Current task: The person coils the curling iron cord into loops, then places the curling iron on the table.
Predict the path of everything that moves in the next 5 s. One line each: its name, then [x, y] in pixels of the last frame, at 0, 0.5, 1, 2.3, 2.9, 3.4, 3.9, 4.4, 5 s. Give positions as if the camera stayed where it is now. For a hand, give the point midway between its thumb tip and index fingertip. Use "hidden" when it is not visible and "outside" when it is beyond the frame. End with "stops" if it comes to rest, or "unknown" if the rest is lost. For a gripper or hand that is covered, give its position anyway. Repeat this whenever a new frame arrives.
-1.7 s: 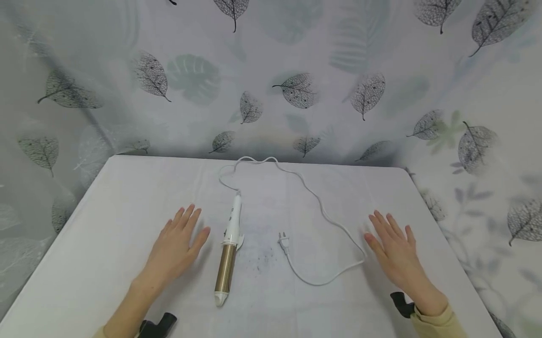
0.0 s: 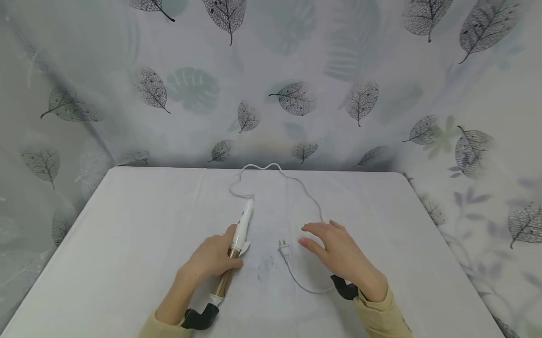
white and gold curling iron with cord: [235, 249] [241, 237] [245, 233] [232, 210] [242, 234] [243, 249] [243, 249] [238, 234] [233, 223]
left hand: [242, 247] [250, 233] [248, 232] [234, 214] [239, 245] [237, 259] [240, 258] [238, 244] [233, 232]
right hand: [304, 236] [306, 225] [305, 209] [290, 210] [277, 239] [285, 234] [293, 230] [292, 224] [292, 224]

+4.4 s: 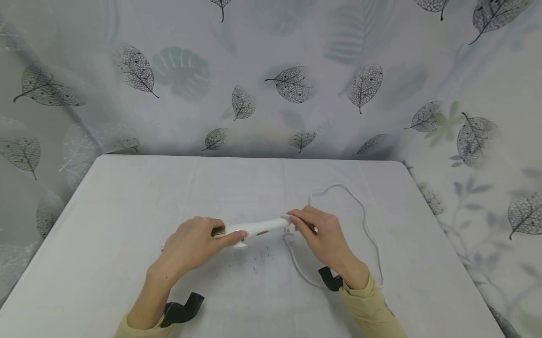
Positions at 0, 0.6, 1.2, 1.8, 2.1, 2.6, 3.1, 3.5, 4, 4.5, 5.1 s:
white and gold curling iron with cord: [235, 232] [229, 220] [224, 213] [223, 210] [225, 212] [233, 224] [242, 245] [244, 251] [246, 250] [239, 235] [231, 223]
left hand: [235, 242] [230, 230] [222, 224] [222, 221] [225, 223] [235, 234] [235, 255] [239, 265] [244, 264] [244, 247] [234, 235]
right hand: [292, 220] [292, 220] [295, 222] [297, 222] [297, 222] [301, 224] [303, 221] [305, 221] [302, 223] [296, 225] [298, 219]

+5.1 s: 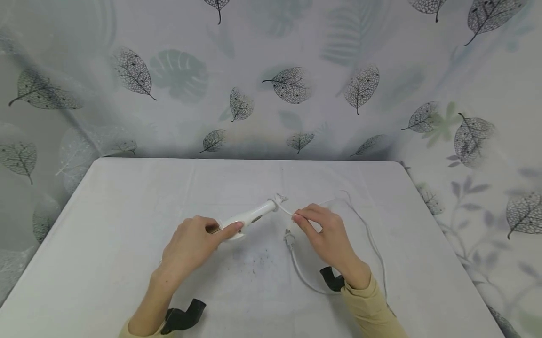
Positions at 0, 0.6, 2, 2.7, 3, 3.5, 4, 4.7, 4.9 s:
white and gold curling iron with cord: [229, 225] [231, 221] [247, 245] [246, 250] [247, 257] [246, 254] [241, 242] [234, 228] [232, 225]
left hand: [232, 237] [231, 235] [247, 258] [237, 263] [241, 270] [243, 268] [236, 255] [235, 241] [233, 238]
right hand: [296, 220] [296, 223] [302, 223] [306, 224] [304, 227] [301, 228] [296, 230] [300, 222] [302, 217]

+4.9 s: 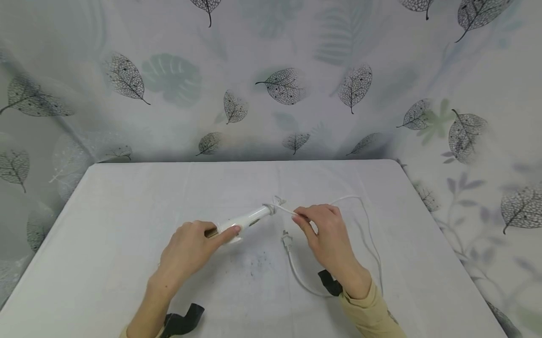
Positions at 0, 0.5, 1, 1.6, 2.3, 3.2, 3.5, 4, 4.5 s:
white and gold curling iron with cord: [227, 228] [226, 224] [225, 220] [225, 218] [237, 232] [241, 251] [244, 257] [246, 260] [239, 247]
left hand: [229, 241] [227, 237] [228, 232] [228, 227] [234, 246] [234, 262] [235, 267] [240, 269] [235, 260]
right hand: [297, 218] [299, 218] [296, 221] [293, 220] [296, 224] [298, 224] [299, 230] [297, 233] [291, 237]

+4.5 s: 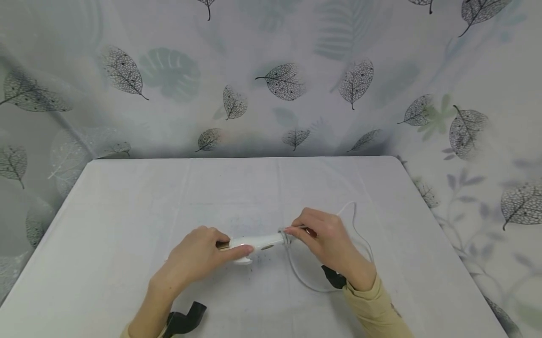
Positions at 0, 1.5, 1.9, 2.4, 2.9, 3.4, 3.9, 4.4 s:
white and gold curling iron with cord: [239, 244] [227, 222] [225, 218] [228, 218] [240, 228] [245, 242] [243, 243] [244, 252]
left hand: [235, 257] [227, 233] [225, 231] [229, 231] [236, 242] [239, 254] [243, 257] [237, 264]
right hand: [291, 234] [290, 221] [295, 214] [294, 221] [295, 225] [302, 220] [301, 221] [303, 227]

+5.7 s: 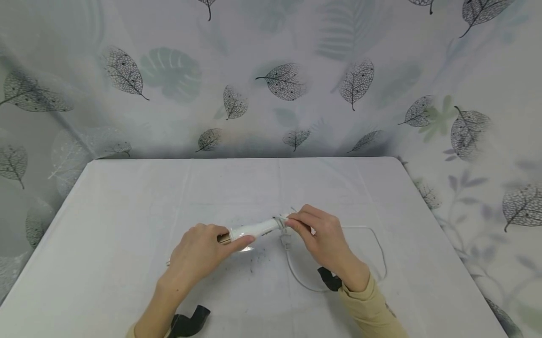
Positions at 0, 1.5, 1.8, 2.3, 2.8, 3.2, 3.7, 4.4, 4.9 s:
white and gold curling iron with cord: [240, 234] [232, 220] [229, 216] [232, 219] [238, 226] [245, 235] [247, 247] [250, 259] [251, 263]
left hand: [240, 249] [236, 231] [232, 229] [229, 236] [239, 241] [239, 250] [251, 259] [244, 272] [243, 273]
right hand: [288, 225] [293, 222] [298, 216] [298, 217] [298, 219] [305, 219] [296, 222] [297, 224] [299, 226]

